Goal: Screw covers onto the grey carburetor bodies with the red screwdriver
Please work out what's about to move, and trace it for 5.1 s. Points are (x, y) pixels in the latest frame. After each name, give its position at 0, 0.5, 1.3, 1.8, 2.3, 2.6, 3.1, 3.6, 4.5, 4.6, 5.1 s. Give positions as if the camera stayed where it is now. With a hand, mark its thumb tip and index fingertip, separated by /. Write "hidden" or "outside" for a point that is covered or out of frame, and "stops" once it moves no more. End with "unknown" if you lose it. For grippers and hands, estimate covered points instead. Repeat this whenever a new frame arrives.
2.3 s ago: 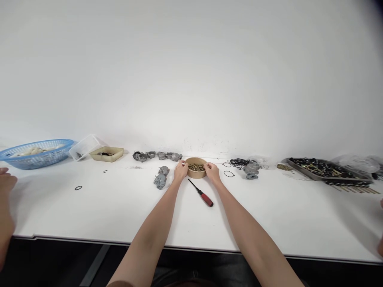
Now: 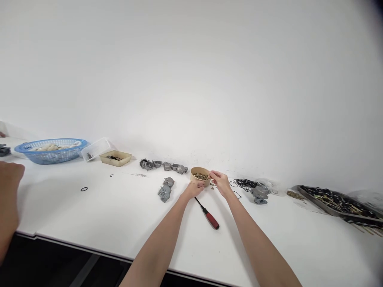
grey metal carburetor cover: (148, 165) (148, 165) (149, 165) (201, 180) (197, 187) (197, 190) stops
left hand: (205, 187)/(207, 185) (173, 160)/(178, 159) (150, 170)/(151, 170) (201, 181)/(196, 179) (196, 180)/(193, 183) (199, 184)/(195, 184) (200, 184)/(196, 184) stops
right hand: (209, 172)/(208, 174) (206, 188)/(206, 188) (202, 189)/(204, 190) (204, 187)/(204, 187) (202, 186)/(202, 186) (201, 187)/(201, 186) (202, 187)/(204, 186) stops

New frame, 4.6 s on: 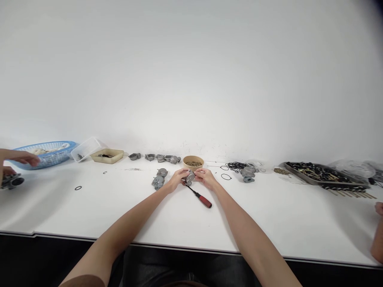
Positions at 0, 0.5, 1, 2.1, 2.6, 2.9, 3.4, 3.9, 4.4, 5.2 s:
grey metal carburetor cover: (190, 178) (189, 177) (189, 177) (189, 178) (189, 179) (189, 178) (185, 174) (182, 172) stops
left hand: (191, 172)/(190, 171) (190, 171)/(190, 172) (189, 171)/(189, 172) (190, 170)/(190, 172) (191, 173)/(190, 173) (190, 171)/(188, 169) (187, 168)/(182, 167) stops
right hand: (194, 172)/(196, 172) (194, 172)/(197, 172) (194, 174)/(197, 172) (192, 176)/(193, 173) (192, 175)/(195, 174) (192, 173)/(195, 173) (194, 172)/(196, 172) (189, 172)/(191, 171) (186, 175)/(188, 174) (185, 173)/(188, 172)

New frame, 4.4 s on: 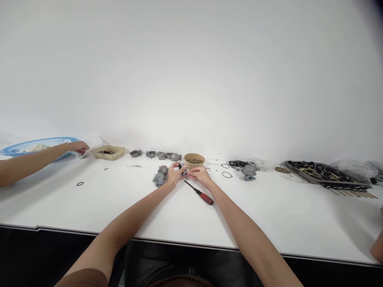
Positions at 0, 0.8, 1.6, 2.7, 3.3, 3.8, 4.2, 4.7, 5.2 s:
right hand: (187, 173)/(189, 172) (186, 170)/(189, 170) (186, 170)/(189, 170) (186, 170)/(187, 171) (193, 165)/(192, 165) (186, 171)/(189, 165) (186, 172)/(189, 166) (186, 172)/(188, 163) (187, 174)/(185, 162)

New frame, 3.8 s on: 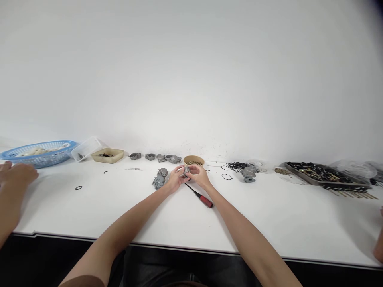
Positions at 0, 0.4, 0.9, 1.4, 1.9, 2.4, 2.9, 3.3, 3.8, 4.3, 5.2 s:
grey metal carburetor cover: (186, 172) (186, 172) (186, 170) (186, 170) (184, 166) (175, 172) stops
left hand: (186, 166)/(183, 166) (186, 167)/(184, 166) (185, 164)/(185, 163) (182, 162)/(183, 163) (174, 154)/(178, 158) (154, 160)/(153, 164) (154, 165)/(152, 166) (154, 163)/(152, 168) (151, 165)/(152, 168) (149, 159)/(147, 155) (151, 162)/(151, 158)
right hand: (186, 173)/(188, 167) (186, 175)/(189, 168) (186, 174)/(187, 166) (186, 176)/(184, 164) (184, 172)/(185, 166) (175, 178)/(175, 172) (174, 179)/(174, 174) (174, 179)/(173, 174) (189, 166)/(190, 164) (203, 172)/(203, 175) (203, 172)/(202, 176)

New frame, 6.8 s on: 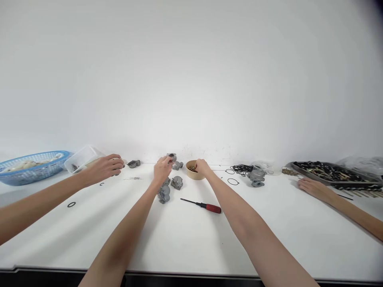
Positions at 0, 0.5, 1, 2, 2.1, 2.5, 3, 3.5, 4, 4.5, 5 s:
grey metal carburetor cover: (171, 158) (185, 161) (179, 159) (198, 176) (199, 177) (201, 181) (200, 183) (192, 186) (195, 178) (191, 173) (193, 178)
grey carburetor body: (164, 194) (181, 198) stops
left hand: (172, 162)/(173, 162) (185, 165)/(185, 164) (180, 160)/(177, 161) (198, 178)/(196, 178) (199, 179)/(198, 179) (201, 182)/(200, 182) (201, 183)/(200, 183) (192, 179)/(193, 182) (192, 173)/(194, 174) (190, 172)/(188, 171) (194, 175)/(192, 175)

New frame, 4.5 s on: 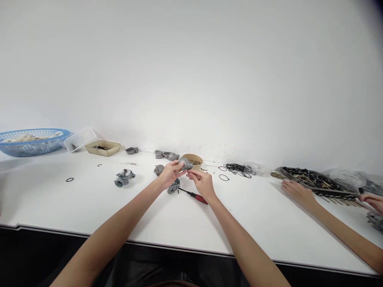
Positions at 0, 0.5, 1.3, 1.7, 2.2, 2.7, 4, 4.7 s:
grey metal carburetor cover: (186, 164) (187, 168) (190, 166) (192, 167) (188, 171) (176, 164) hidden (151, 181)
red-handled screwdriver: (195, 195) (195, 195) (195, 195) (195, 195) (195, 195) (195, 195) hidden (185, 189)
left hand: (185, 162)/(183, 162) (189, 166)/(187, 166) (191, 168)/(187, 167) (191, 169)/(187, 169) (190, 167)/(187, 169) (181, 162)/(176, 159) unknown
right hand: (190, 173)/(187, 172) (190, 173)/(190, 173) (189, 175)/(190, 178) (188, 174)/(192, 184) (184, 177)/(191, 186) (181, 181)/(188, 183) (180, 184)/(180, 182) (179, 192)/(178, 190)

